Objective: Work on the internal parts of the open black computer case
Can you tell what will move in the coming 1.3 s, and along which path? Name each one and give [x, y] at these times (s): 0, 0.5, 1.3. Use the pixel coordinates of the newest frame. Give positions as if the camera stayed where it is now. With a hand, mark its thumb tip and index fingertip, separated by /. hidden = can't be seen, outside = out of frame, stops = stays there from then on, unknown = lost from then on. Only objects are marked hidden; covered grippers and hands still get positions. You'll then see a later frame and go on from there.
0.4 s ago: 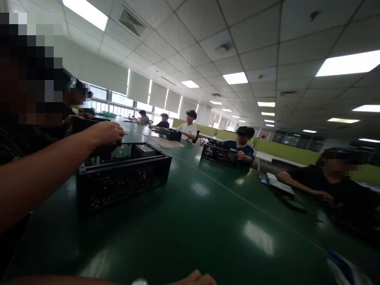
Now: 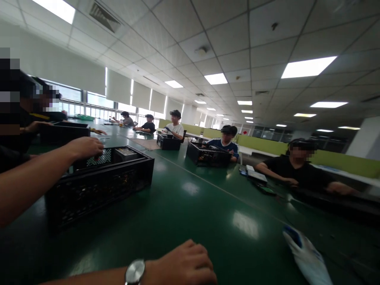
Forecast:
black computer case with red card: [209, 155] [204, 176] outside
left hand: outside/[212, 275] [195, 165]/[192, 162] outside/[236, 261]

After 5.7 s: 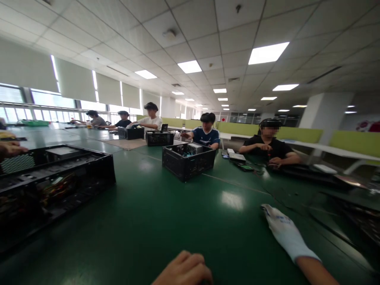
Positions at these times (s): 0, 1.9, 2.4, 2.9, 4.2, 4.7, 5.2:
black computer case with teal fan: [189, 160] [178, 234] [159, 242] [47, 196] stops

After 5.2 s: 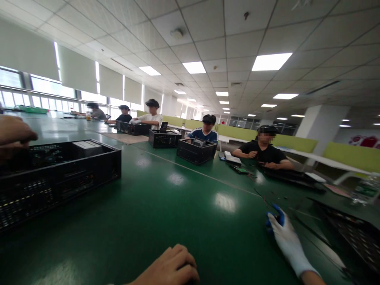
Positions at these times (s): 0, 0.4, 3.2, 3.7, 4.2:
open black computer case: [197, 150] [186, 165] [37, 175] stops

